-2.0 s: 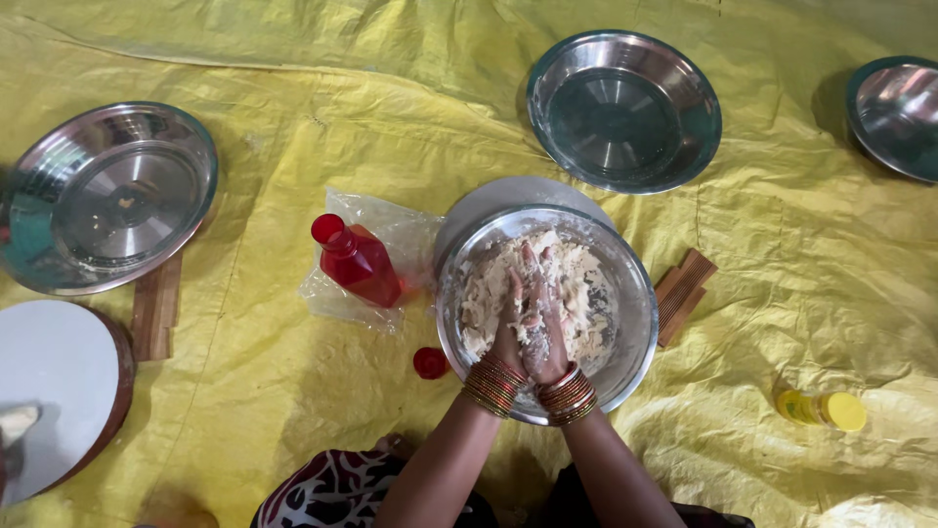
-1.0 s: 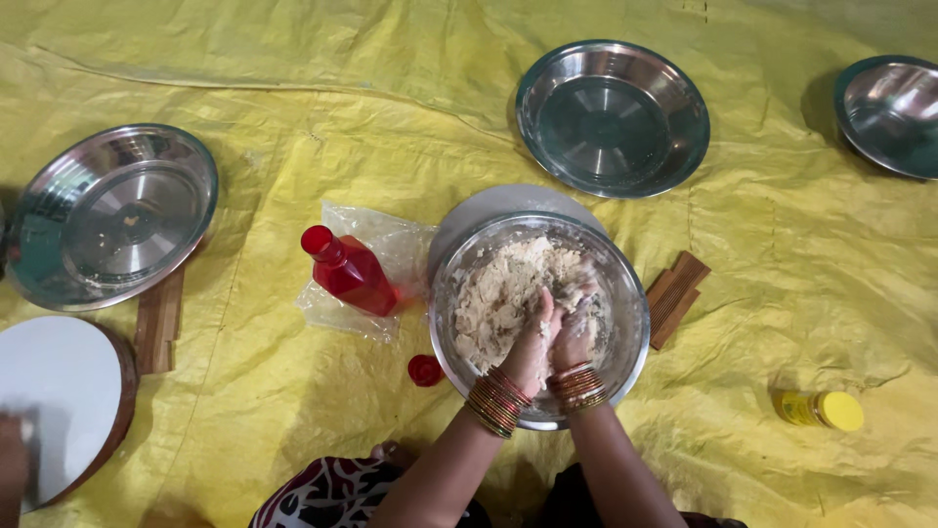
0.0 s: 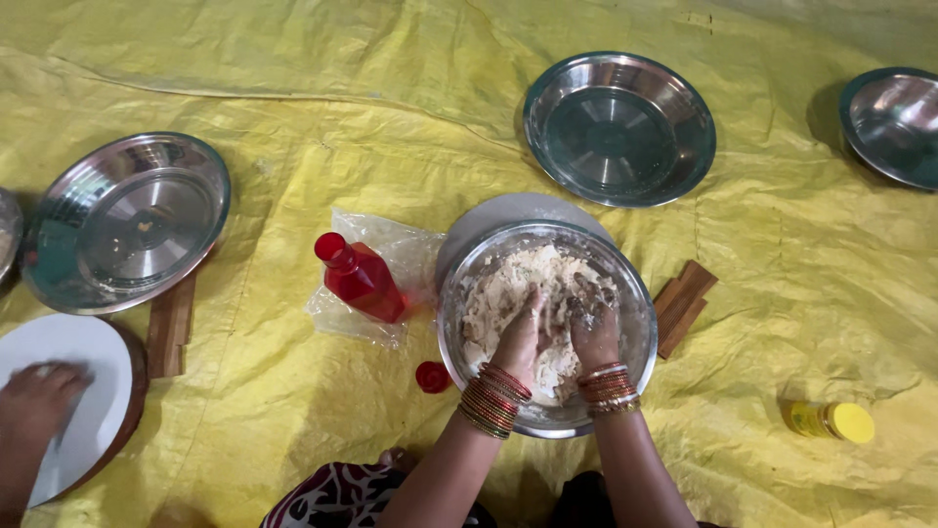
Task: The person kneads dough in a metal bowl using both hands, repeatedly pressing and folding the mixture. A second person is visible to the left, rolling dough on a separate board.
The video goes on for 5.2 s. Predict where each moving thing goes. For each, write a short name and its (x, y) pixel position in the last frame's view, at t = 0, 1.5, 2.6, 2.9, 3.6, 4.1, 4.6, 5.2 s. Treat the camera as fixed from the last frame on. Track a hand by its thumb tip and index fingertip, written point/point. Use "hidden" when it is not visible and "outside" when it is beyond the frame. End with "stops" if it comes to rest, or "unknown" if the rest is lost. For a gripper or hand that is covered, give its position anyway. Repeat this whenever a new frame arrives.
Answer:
pale dough: (536, 315) (541, 319) (543, 327) (536, 323) (537, 339) (543, 328) (535, 310) (532, 308)
left hand: (534, 290)/(548, 293) (532, 340)/(502, 273) (522, 354)/(496, 292) (515, 355)/(499, 299) (512, 333)/(503, 293) (499, 348)/(534, 284) (516, 315)/(520, 273) (526, 315)/(490, 270)
right hand: (571, 306)/(588, 287) (583, 298)/(599, 279) (585, 371)/(592, 320) (587, 369)/(585, 338) (545, 352)/(586, 300) (530, 367)/(555, 307) (546, 324)/(559, 280) (556, 296)/(571, 291)

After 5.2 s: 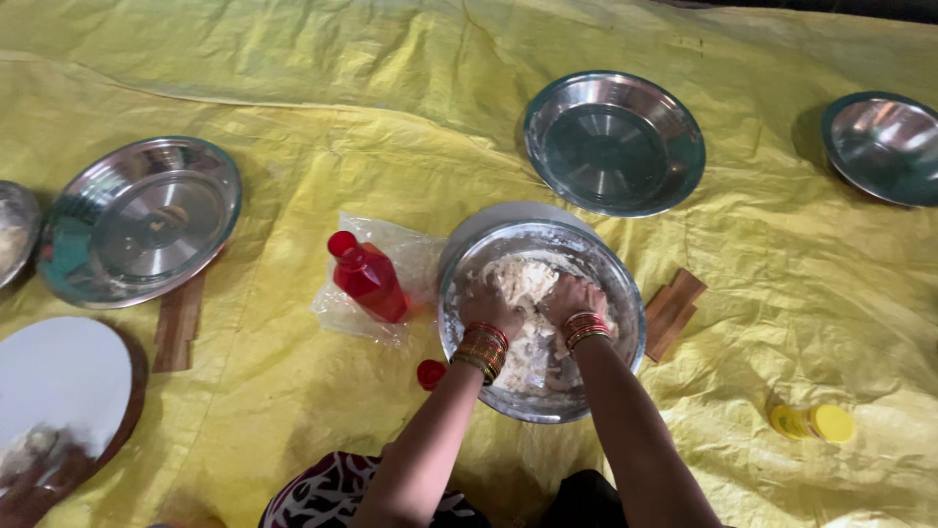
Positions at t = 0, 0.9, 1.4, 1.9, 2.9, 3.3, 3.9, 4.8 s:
pale dough: (528, 305) (524, 318) (529, 312) (535, 309) (537, 315) (524, 305) (541, 304) (518, 324)
left hand: (523, 311)/(489, 268) (489, 300)/(493, 300) (485, 296)/(491, 292) (506, 300)/(508, 281) (501, 316)/(506, 283) (504, 302)/(497, 283) (502, 290)/(491, 289) (546, 303)/(518, 269)
right hand: (551, 295)/(565, 291) (556, 320)/(548, 281) (511, 330)/(512, 312) (512, 319)/(522, 309) (525, 331)/(561, 273) (530, 320)/(544, 270) (556, 313)/(576, 274) (519, 348)/(529, 313)

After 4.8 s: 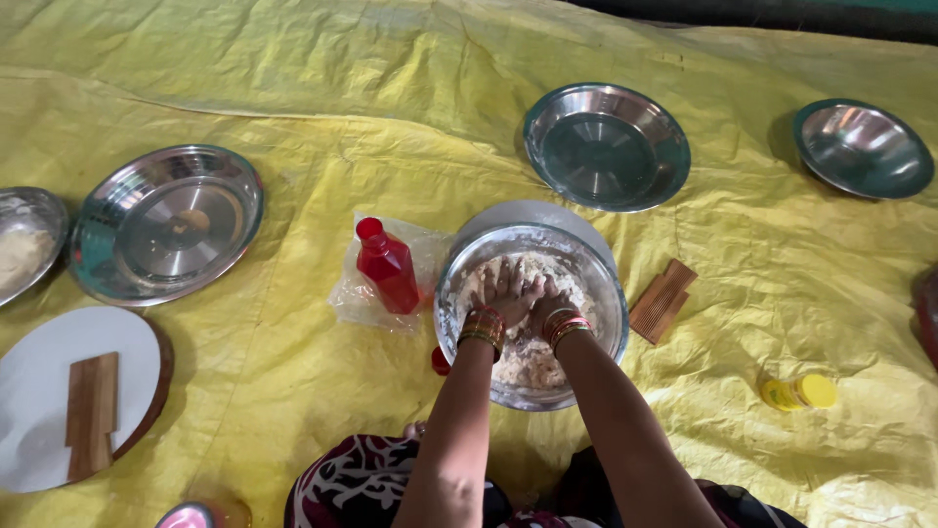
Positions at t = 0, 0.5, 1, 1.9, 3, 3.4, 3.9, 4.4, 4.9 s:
left hand: (548, 288)/(520, 259) (547, 282)/(518, 254) (533, 301)/(513, 266) (546, 286)/(518, 255) (544, 350)/(510, 268) (514, 312)/(518, 277) (508, 290)/(502, 274) (506, 303)/(504, 268) (517, 310)/(514, 282)
right hand: (522, 335)/(530, 303) (519, 327)/(527, 291) (525, 328)/(528, 293) (519, 325)/(520, 268) (534, 294)/(555, 279) (532, 290)/(556, 281) (551, 322)/(552, 303) (541, 312)/(532, 299) (520, 309)/(528, 305)

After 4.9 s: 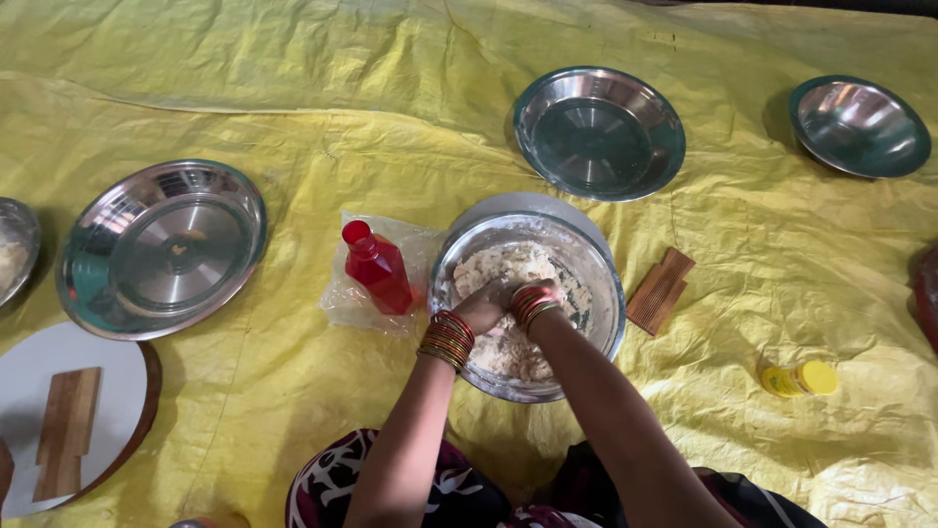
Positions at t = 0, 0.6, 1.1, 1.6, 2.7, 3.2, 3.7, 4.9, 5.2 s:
pale dough: (509, 299) (527, 284) (534, 285) (537, 285) (519, 286) (525, 283) (519, 288) (525, 296) (530, 291)
left hand: (512, 310)/(508, 280) (517, 289)/(507, 272) (505, 262)/(503, 262) (502, 264)/(499, 268) (515, 310)/(498, 257) (522, 304)/(504, 259) (499, 285)/(493, 256) (515, 271)/(487, 240) (488, 251)/(488, 242)
right hand: (515, 308)/(523, 302) (525, 337)/(507, 327) (516, 359)/(507, 348) (568, 338)/(579, 298) (523, 259)/(518, 243) (541, 303)/(546, 236) (510, 295)/(532, 238) (526, 292)/(537, 249) (528, 328)/(522, 312)

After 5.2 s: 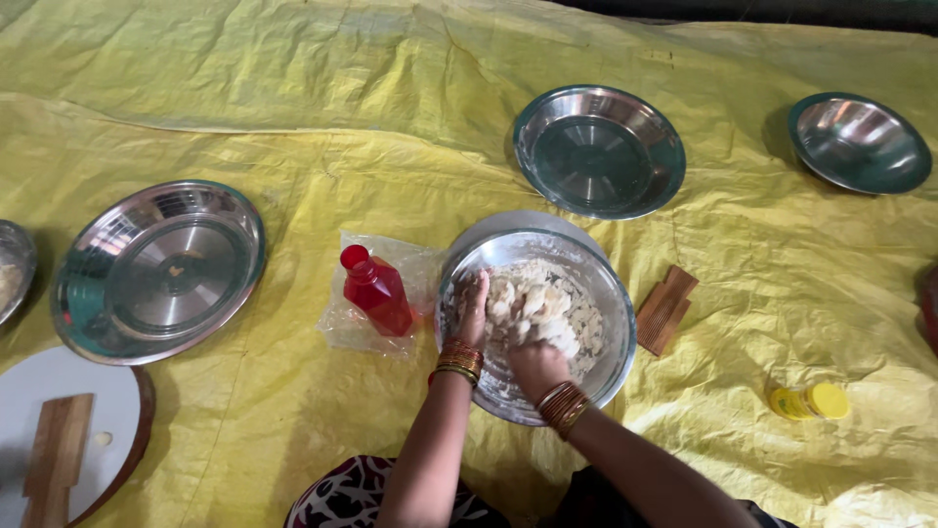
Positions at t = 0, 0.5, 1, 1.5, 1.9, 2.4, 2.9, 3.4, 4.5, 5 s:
pale dough: (531, 311) (532, 316) (557, 338) (546, 324) (538, 307) (543, 302) (542, 307) (548, 312) (533, 304) (534, 294)
steel mixing bowl: (535, 326) (537, 326) (556, 345) (551, 331) (549, 331) (551, 332) (544, 315) stops
left hand: (488, 272)/(488, 262) (517, 281)/(511, 272) (542, 330)/(538, 297) (528, 370)/(535, 293) (515, 308)/(511, 291) (521, 307)/(512, 278) (504, 294)/(499, 262) (521, 324)/(561, 282) (509, 321)/(518, 279) (510, 296)/(502, 285)
right hand: (529, 349)/(523, 332) (524, 336)/(513, 317) (559, 386)/(559, 345) (560, 366)/(553, 313) (538, 317)/(568, 280) (540, 301)/(592, 280) (569, 305)/(556, 279) (556, 357)/(538, 353) (527, 334)/(565, 283) (538, 303)/(569, 283)

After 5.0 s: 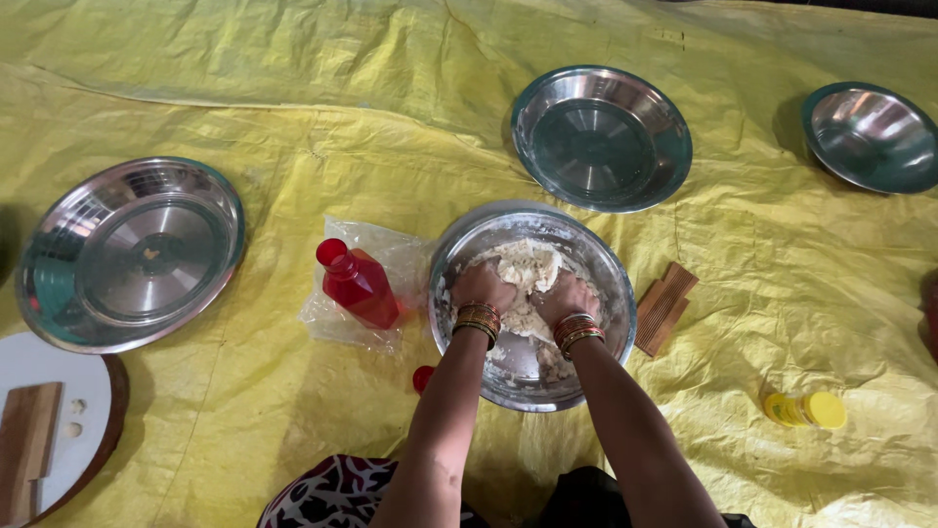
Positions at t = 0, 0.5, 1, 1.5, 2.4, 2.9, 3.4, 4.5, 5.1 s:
pale dough: (526, 287) (526, 308) (531, 316) (528, 313) (532, 326) (540, 324) (525, 324) (507, 332) (516, 334)
left hand: (501, 289)/(493, 277) (510, 317)/(481, 251) (516, 329)/(519, 277) (507, 318)/(511, 288) (511, 349)/(511, 295) (504, 334)/(508, 287) (495, 329)/(502, 285) (514, 355)/(502, 285) (498, 330)/(506, 280)
right hand: (529, 297)/(563, 277) (530, 320)/(547, 281) (557, 321)/(541, 299) (541, 347)/(529, 338) (548, 281)/(537, 265) (571, 368)/(583, 298) (527, 328)/(554, 283) (521, 305)/(516, 285) (515, 302)/(517, 288)

